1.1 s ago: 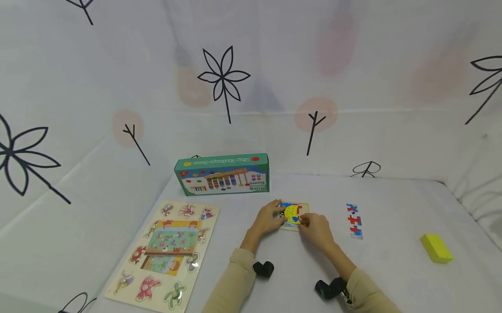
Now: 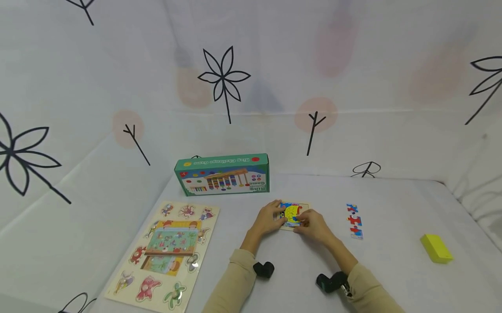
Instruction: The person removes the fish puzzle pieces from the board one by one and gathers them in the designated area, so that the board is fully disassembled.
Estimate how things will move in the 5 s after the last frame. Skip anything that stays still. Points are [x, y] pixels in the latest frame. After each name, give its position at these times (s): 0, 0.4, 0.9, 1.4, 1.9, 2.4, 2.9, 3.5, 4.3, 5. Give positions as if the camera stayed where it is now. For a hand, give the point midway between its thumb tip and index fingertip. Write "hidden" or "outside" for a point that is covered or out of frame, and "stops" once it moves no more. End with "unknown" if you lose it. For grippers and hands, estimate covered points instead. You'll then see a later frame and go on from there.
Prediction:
yellow and blue fish belly puzzle piece: [293, 223] [293, 224] [293, 223] [295, 223] [325, 222] [335, 229] [337, 229] stops
right hand: [303, 225] [304, 224] [303, 223] [306, 224] [335, 224] [346, 232] [349, 232] [349, 232] [315, 211] [300, 216]

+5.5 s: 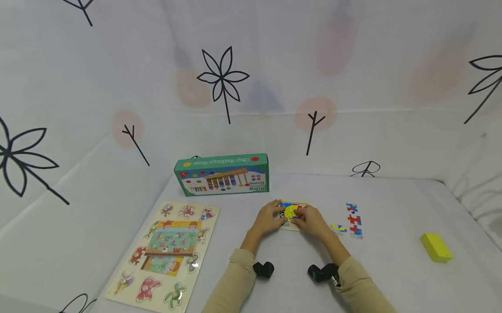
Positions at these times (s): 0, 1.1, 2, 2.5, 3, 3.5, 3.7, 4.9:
yellow fish body puzzle piece: [293, 215] [293, 214] [292, 213] [291, 211] [292, 211] [332, 208] [335, 210] [337, 215]
right hand: [301, 217] [302, 214] [302, 213] [301, 215] [307, 212] [344, 209] [348, 211] [349, 217]

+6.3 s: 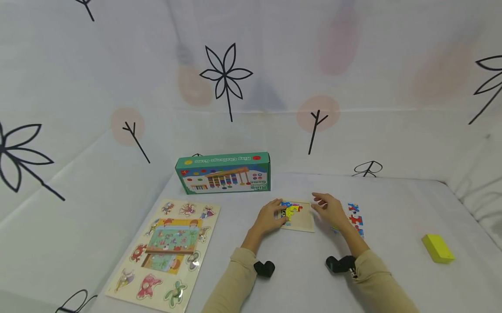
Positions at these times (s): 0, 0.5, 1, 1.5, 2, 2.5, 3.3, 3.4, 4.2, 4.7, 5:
yellow, red and blue fish fin puzzle piece: [296, 207] [294, 207] [295, 207] [302, 205] [336, 199] [338, 201] stops
right hand: [321, 200] [304, 207] [304, 206] [313, 205] [346, 200] [350, 202] [349, 204] [349, 204] [333, 201] [303, 216] [292, 221]

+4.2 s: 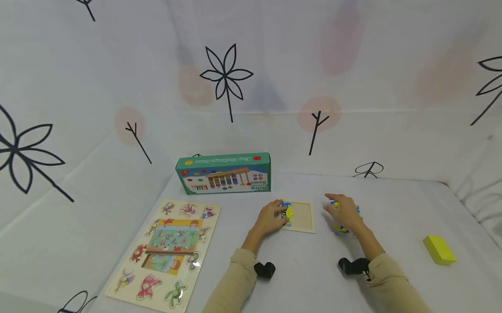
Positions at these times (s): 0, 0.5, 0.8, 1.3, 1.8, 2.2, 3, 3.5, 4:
right hand: [334, 202] [303, 217] [292, 221] [291, 221] [294, 223] [296, 223] stops

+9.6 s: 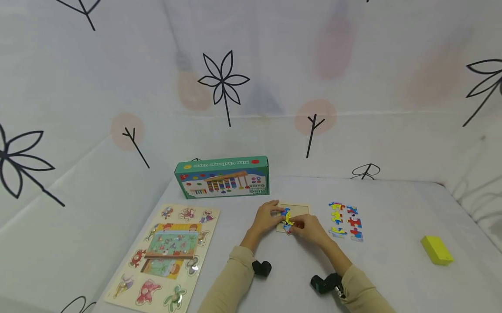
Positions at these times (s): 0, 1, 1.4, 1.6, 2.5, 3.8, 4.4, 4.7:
blue and yellow fish mouth puzzle piece: [288, 225] [320, 220] [320, 222] [320, 221] [322, 224] stops
right hand: [297, 225] [329, 221] [328, 226] [329, 226] [333, 228] [332, 227] [297, 216] [292, 219]

